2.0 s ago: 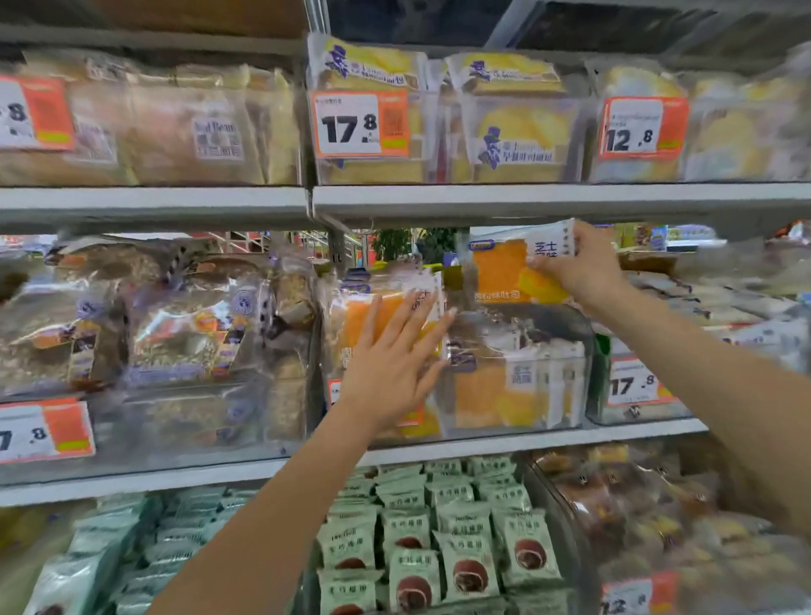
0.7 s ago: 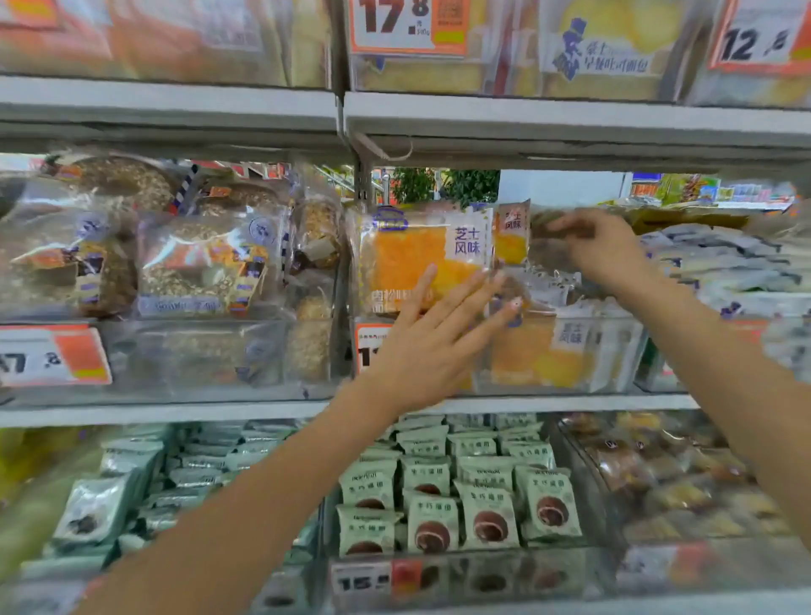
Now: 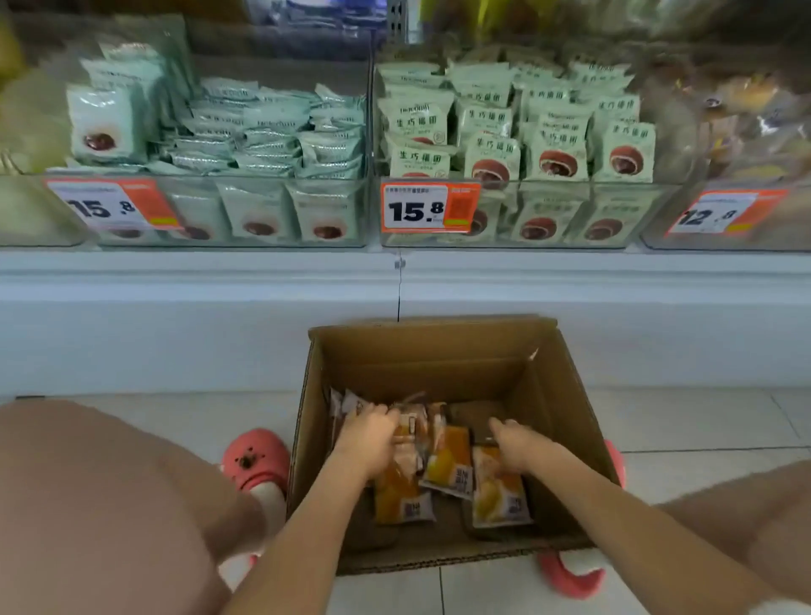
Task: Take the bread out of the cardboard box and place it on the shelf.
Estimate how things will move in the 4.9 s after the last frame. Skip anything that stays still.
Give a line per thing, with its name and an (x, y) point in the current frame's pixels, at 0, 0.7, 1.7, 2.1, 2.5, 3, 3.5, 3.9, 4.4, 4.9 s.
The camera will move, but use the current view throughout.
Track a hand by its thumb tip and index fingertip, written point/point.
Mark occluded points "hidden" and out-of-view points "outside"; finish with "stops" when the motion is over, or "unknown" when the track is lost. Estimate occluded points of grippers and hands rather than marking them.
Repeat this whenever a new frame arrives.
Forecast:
orange toast bread packet: (449, 460) (447, 470) (439, 325) outside outside outside outside outside stops
left hand: (393, 432)/(400, 411) (380, 445)/(385, 441) (445, 321)/(444, 323) (622, 15)/(624, 27) outside outside outside outside (465, 351)/(468, 336) (384, 434)/(386, 418)
right hand: (490, 462)/(485, 419) (456, 430)/(444, 417) (496, 350)/(506, 335) (690, 54)/(677, 41) outside outside outside outside (511, 325)/(502, 317) (498, 450)/(483, 419)

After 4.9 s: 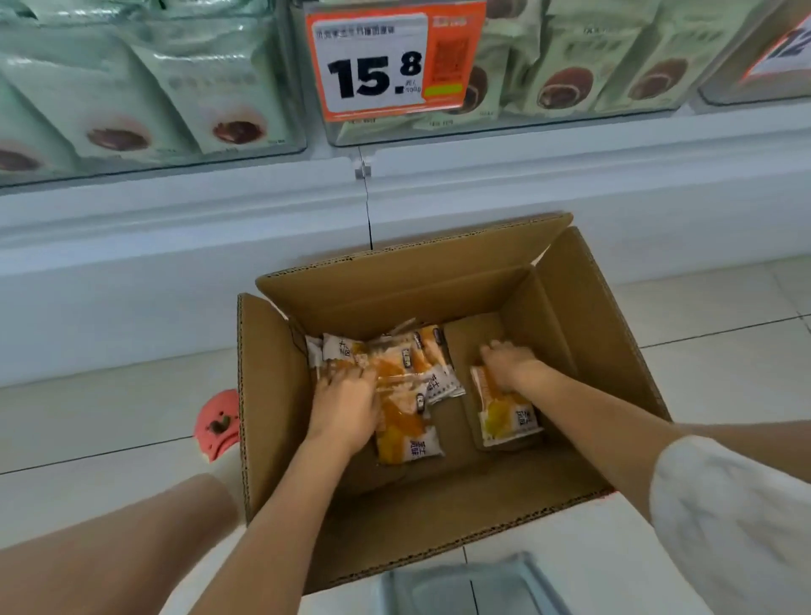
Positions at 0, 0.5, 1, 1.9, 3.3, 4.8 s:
orange toast bread packet: (504, 406) (505, 420) (463, 382) hidden hidden hidden
left hand: (377, 384)/(376, 364) (382, 393)/(384, 383) (477, 390)/(462, 371) unknown
right hand: (502, 374)/(482, 343) (494, 416)/(485, 385) (451, 305)/(444, 280) unknown

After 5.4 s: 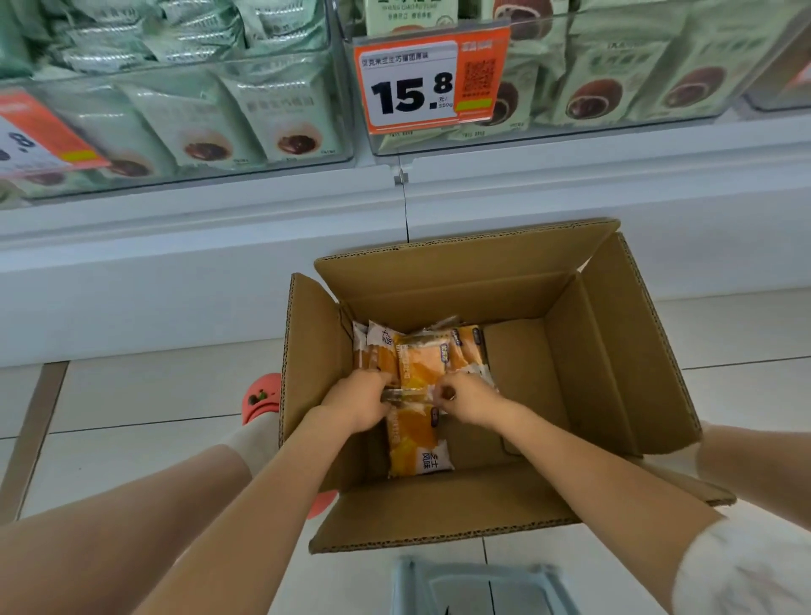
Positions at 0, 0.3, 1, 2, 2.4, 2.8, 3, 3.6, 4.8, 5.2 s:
orange toast bread packet: (416, 434) (419, 434) (429, 391) (554, 132) hidden hidden hidden hidden outside outside
left hand: (390, 400)/(396, 383) (396, 405)/(401, 387) (425, 390)/(424, 381) outside/(463, 62) unknown
right hand: (435, 398)/(433, 399) (446, 402)/(442, 366) (419, 363)/(420, 368) outside/(711, 60) unknown

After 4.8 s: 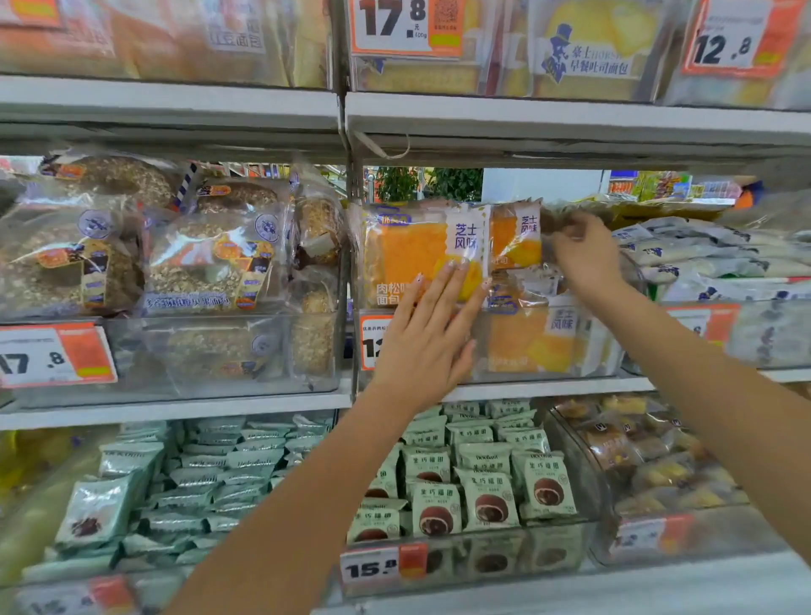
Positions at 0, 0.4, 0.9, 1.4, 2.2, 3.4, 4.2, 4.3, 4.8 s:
orange toast bread packet: outside outside outside outside outside (649, 292) (507, 235) stops
left hand: (470, 334)/(473, 278) outside outside outside outside (505, 344)/(499, 295) (488, 311)/(481, 254) stops
right hand: (560, 233)/(572, 214) outside outside outside outside (675, 274)/(686, 263) (508, 214)/(532, 204) (510, 220)/(541, 210) (554, 218)/(571, 206)

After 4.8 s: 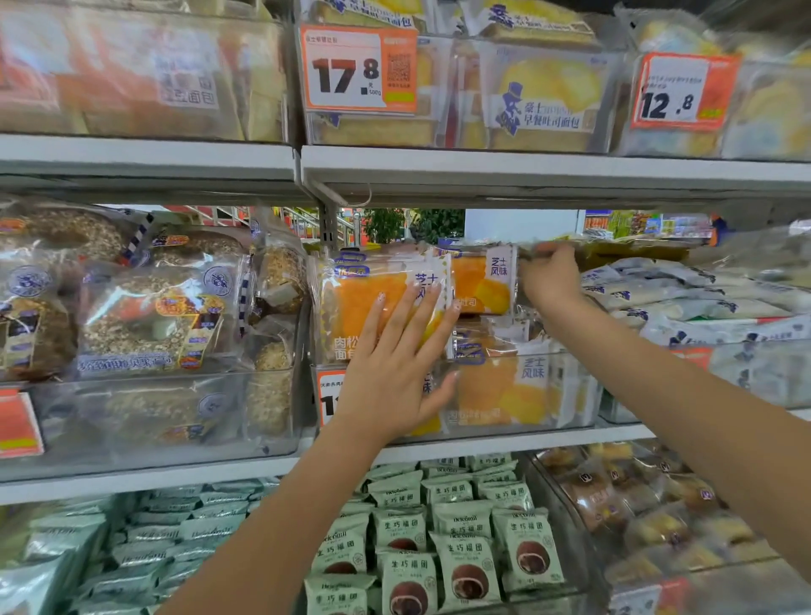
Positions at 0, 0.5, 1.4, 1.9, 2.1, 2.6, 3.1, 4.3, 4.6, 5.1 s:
orange toast bread packet: outside outside outside outside outside outside (595, 301) (481, 280) (487, 283) (485, 294)
left hand: (455, 362)/(448, 303) outside outside outside outside outside (451, 364)/(442, 308) (440, 359)/(431, 299) (441, 361)/(432, 301) (443, 591)/(447, 560)
right hand: (522, 261)/(538, 249) outside outside outside outside outside (627, 297)/(640, 289) (487, 267)/(499, 233) (495, 279)/(534, 253) (530, 548)/(512, 539)

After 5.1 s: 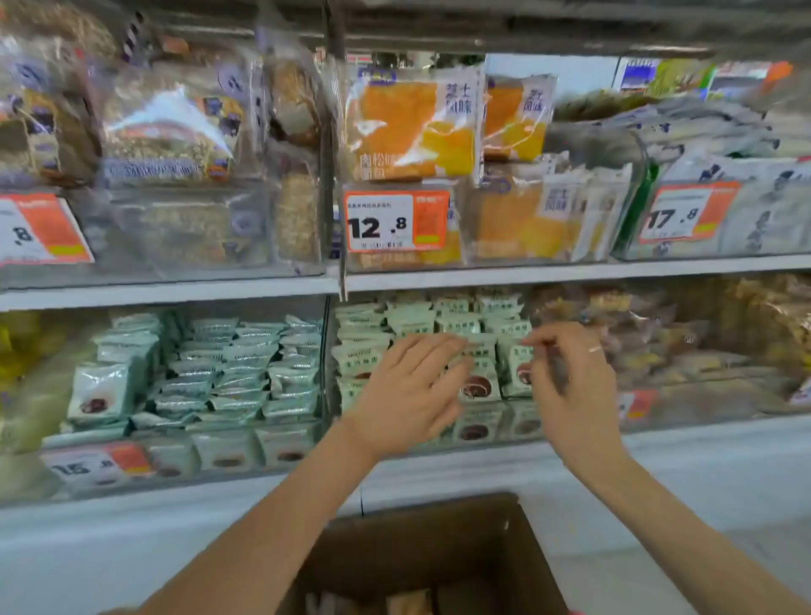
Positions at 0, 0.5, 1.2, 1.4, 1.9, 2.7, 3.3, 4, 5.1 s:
orange toast bread packet: outside outside outside outside outside (390, 604) (463, 513) (597, 123) (531, 108)
left hand: (460, 378)/(463, 358) outside/(349, 614) outside outside outside (337, 559)/(342, 538) (378, 449)/(390, 433) (472, 103)/(447, 65) (478, 212)/(505, 160)
right hand: (537, 346)/(522, 340) outside outside outside outside (449, 539)/(434, 531) (533, 455)/(532, 474) (647, 91)/(653, 78) (553, 151)/(594, 97)

